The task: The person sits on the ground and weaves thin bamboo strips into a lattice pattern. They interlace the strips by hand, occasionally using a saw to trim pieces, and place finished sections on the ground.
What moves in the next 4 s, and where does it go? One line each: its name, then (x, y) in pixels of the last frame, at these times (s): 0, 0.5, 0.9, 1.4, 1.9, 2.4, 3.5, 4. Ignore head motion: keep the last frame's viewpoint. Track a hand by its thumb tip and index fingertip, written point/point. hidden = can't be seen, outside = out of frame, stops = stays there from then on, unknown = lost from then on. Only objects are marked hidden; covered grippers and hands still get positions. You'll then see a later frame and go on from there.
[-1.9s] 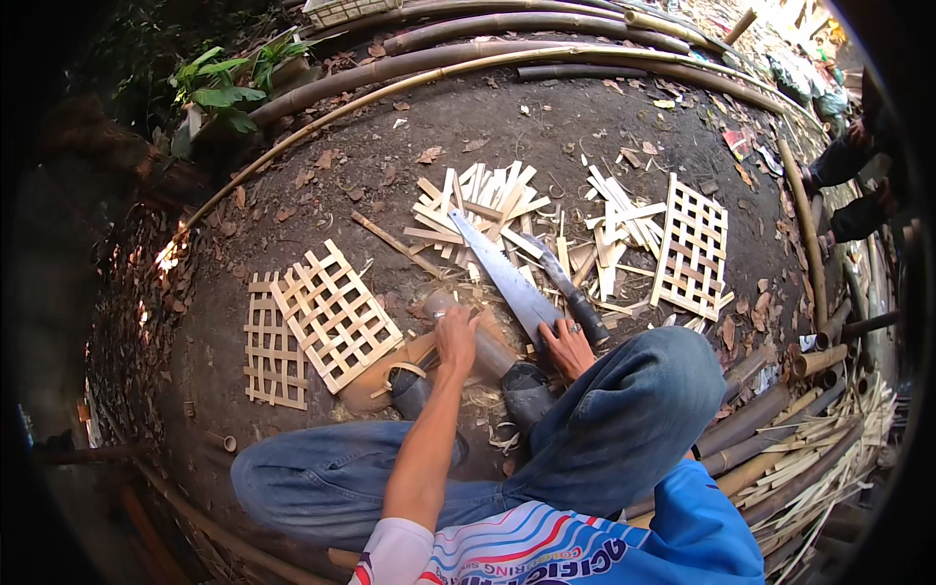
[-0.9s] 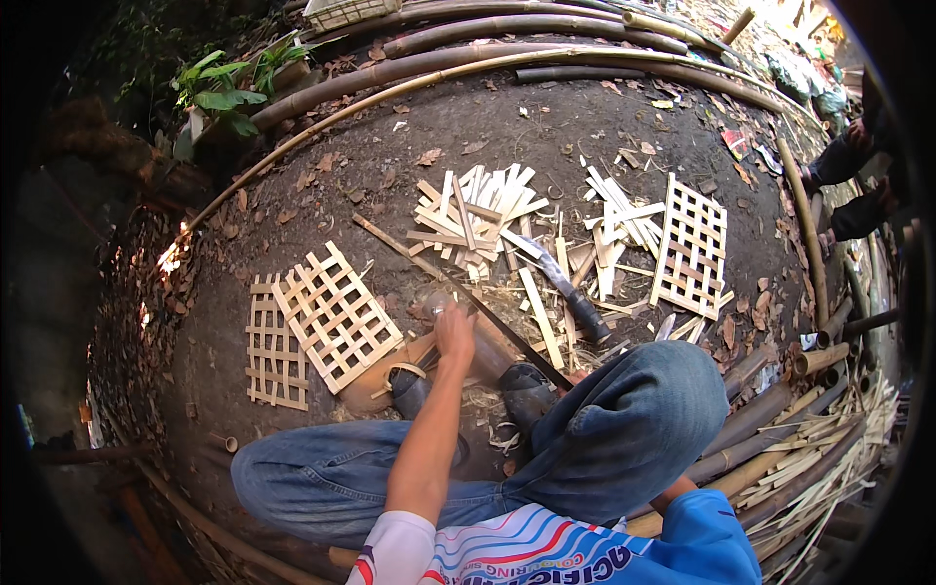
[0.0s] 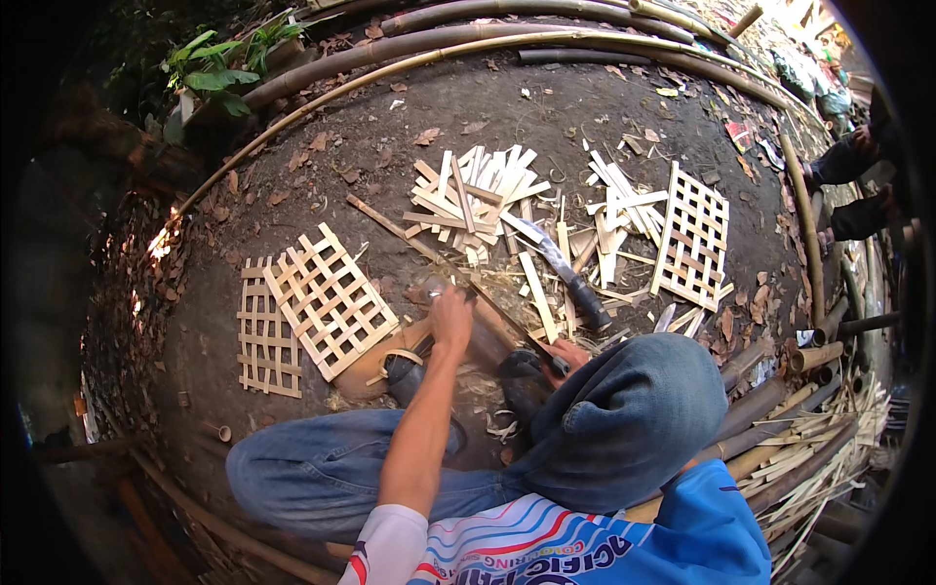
hand saw: (512, 322) (528, 340) (525, 340) (523, 343) (521, 339) (509, 327) (515, 327) (516, 298)
right hand: (545, 369)/(540, 349) (544, 381)/(538, 353) (548, 383)/(542, 355) (548, 384)/(542, 357) (547, 382)/(540, 356) (542, 371)/(535, 346) (559, 388)/(556, 362) (558, 352)/(558, 330)

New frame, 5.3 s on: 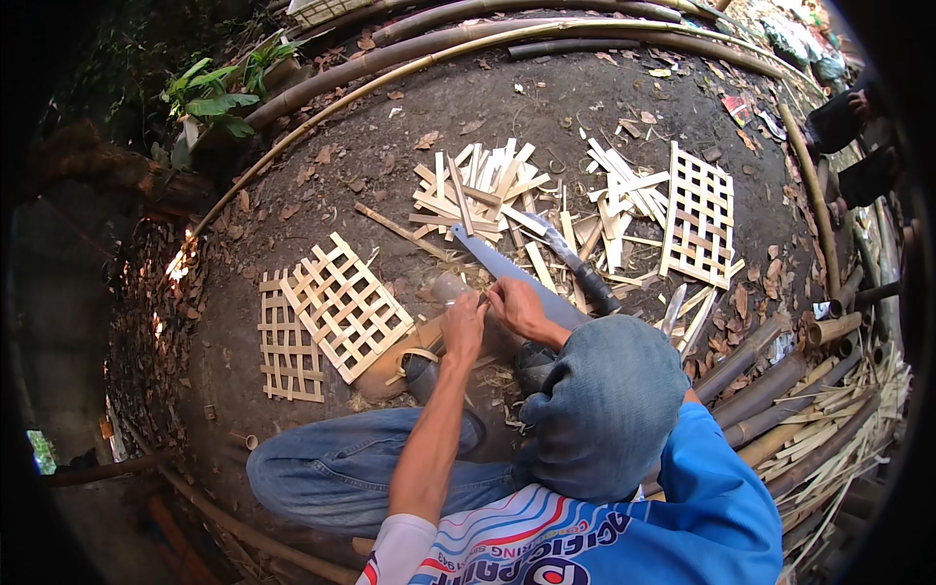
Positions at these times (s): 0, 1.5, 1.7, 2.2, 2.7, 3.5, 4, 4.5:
bundle of pale bamboo strips: (491, 303) (492, 302) (497, 300) (497, 301) (489, 311) (435, 279) (440, 295) (441, 297)
dark brown bamboo strip: hidden hidden hidden hidden hidden (434, 276) (440, 292) (450, 300)
left hand: (485, 305)/(477, 298) (491, 309)/(482, 299) (493, 308)/(484, 298) (493, 311)/(485, 302) (472, 298)/(458, 288) (372, 245)/(378, 249) (407, 258)/(409, 265) (419, 234)/(443, 261)
right hand: (489, 294)/(497, 296) (499, 297)/(503, 305) (502, 304)/(505, 310) (509, 304)/(511, 310) (514, 341)/(519, 344) (537, 232)/(537, 205) (465, 314)/(470, 318) (478, 316)/(469, 335)

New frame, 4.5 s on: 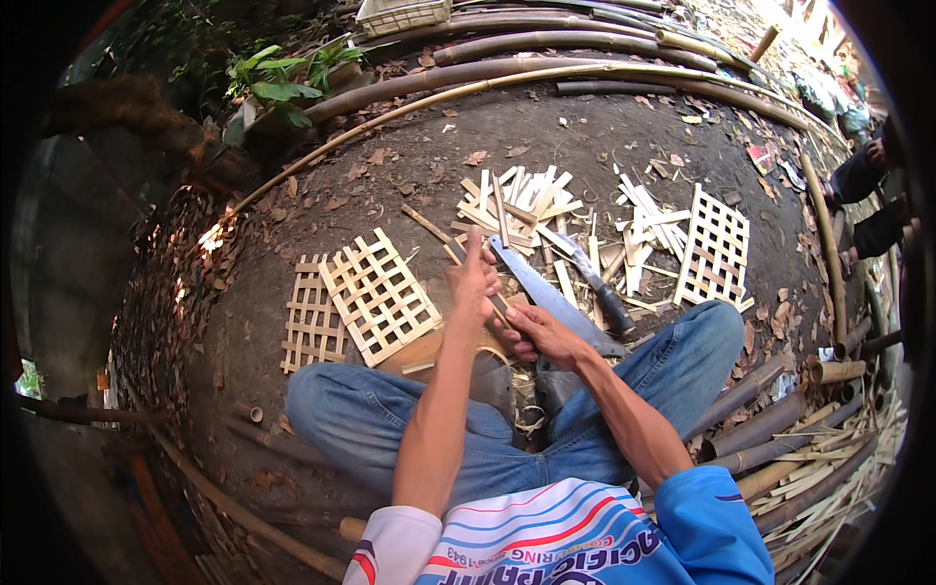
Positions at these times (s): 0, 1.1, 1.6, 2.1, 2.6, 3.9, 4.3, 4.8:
bundle of pale bamboo strips: (480, 290) (462, 320) (462, 321) (471, 342) (456, 323) (478, 300) (490, 293) (485, 300)
dark brown bamboo strip: (487, 294) (462, 317) (462, 321) (471, 343) (456, 321) (493, 291) (509, 286) (506, 294)
left hand: (469, 232)/(485, 260) (428, 281)/(455, 292) (425, 283)/(443, 295) (428, 294)/(444, 300) (416, 286)/(445, 294) (480, 284)/(487, 285) (482, 285)/(488, 281) (486, 290)/(485, 284)
right hand: (510, 310)/(500, 328) (482, 341)/(484, 356) (481, 341)/(484, 356) (486, 340)/(474, 359) (474, 347)/(475, 359) (500, 317)/(504, 319) stops

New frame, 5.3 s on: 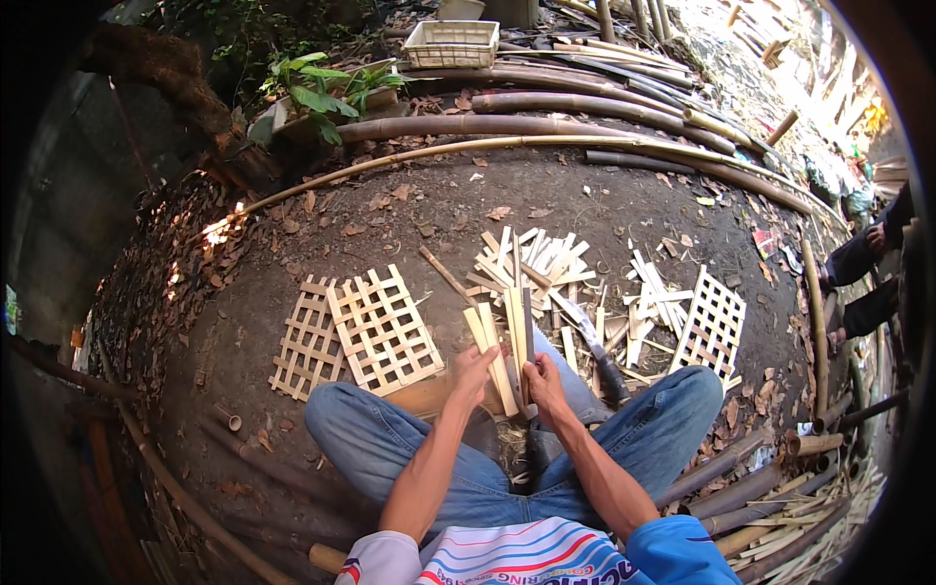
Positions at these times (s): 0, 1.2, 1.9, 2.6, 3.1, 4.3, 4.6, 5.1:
left hand: (497, 349)/(499, 344) (512, 353)/(515, 358) (499, 347)/(496, 349) (501, 346)/(502, 350) (477, 337)/(493, 336) (486, 336)/(501, 337) (490, 344)/(502, 344) (501, 343)/(512, 343)
right hand: (524, 364)/(524, 361) (526, 355)/(532, 350) (533, 349)/(530, 352) (519, 361)/(517, 356) (513, 367)/(508, 361) (509, 379)/(510, 362) (506, 383)/(507, 367) (512, 370)/(505, 372)

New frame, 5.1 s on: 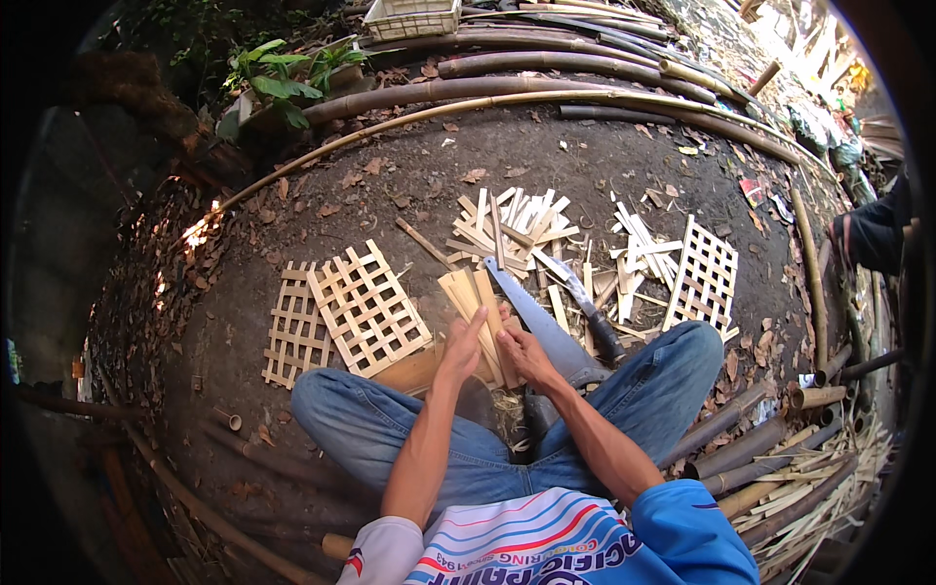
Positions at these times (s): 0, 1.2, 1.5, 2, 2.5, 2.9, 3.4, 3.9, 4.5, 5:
bundle of pale bamboo strips: (483, 325) (485, 338) (491, 338) (485, 337) (473, 323) (464, 332) (464, 340) (476, 344) (472, 348) (463, 346)
left hand: (485, 307)/(497, 306) (497, 314)/(498, 311) (503, 318)/(504, 314) (488, 312)/(500, 310) (467, 303)/(485, 302) (418, 291)/(450, 288) (416, 299)/(432, 299) (423, 306)/(435, 306) (425, 297)/(444, 309) (419, 293)/(440, 309)
right hand: (500, 334)/(493, 336) (501, 338)/(501, 346) (510, 334)/(515, 336) (512, 330)/(520, 330) (487, 357)/(507, 349) (484, 368)/(500, 363) (509, 340)/(495, 359) (552, 328)/(519, 342) (505, 341)/(493, 360) (482, 363)/(486, 369)

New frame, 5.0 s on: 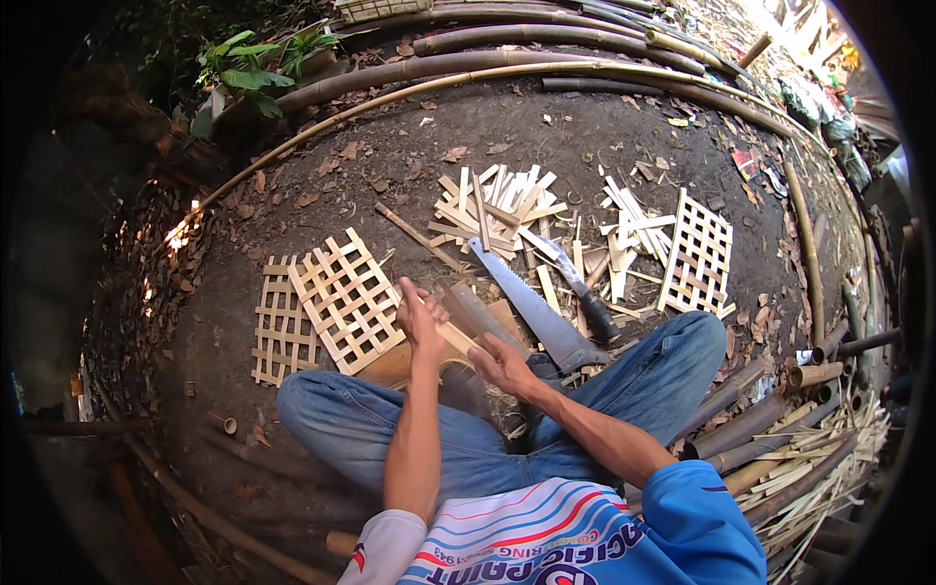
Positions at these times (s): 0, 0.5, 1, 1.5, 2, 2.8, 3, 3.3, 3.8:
bundle of pale bamboo strips: (450, 335) (447, 344) (519, 288) (495, 214) stops
dark brown bamboo strip: hidden hidden (541, 300) (539, 270) (482, 287) (458, 308) (458, 309) (465, 314) (452, 311)
left hand: (401, 282)/(424, 298) (390, 282)/(406, 298) (409, 288)/(424, 289) (425, 293)/(438, 292) (469, 292)/(484, 299) (457, 302)/(461, 301) (459, 307)/(461, 304) (461, 307)/(462, 303) (449, 306)/(450, 301)
right hand: (471, 352)/(475, 358) (474, 363)/(476, 371) (523, 310)/(520, 316) (529, 276)/(524, 292) (500, 301)/(482, 323) (484, 339)/(479, 346) (484, 341)/(480, 351) (482, 343)/(485, 352) (481, 343)/(478, 347)

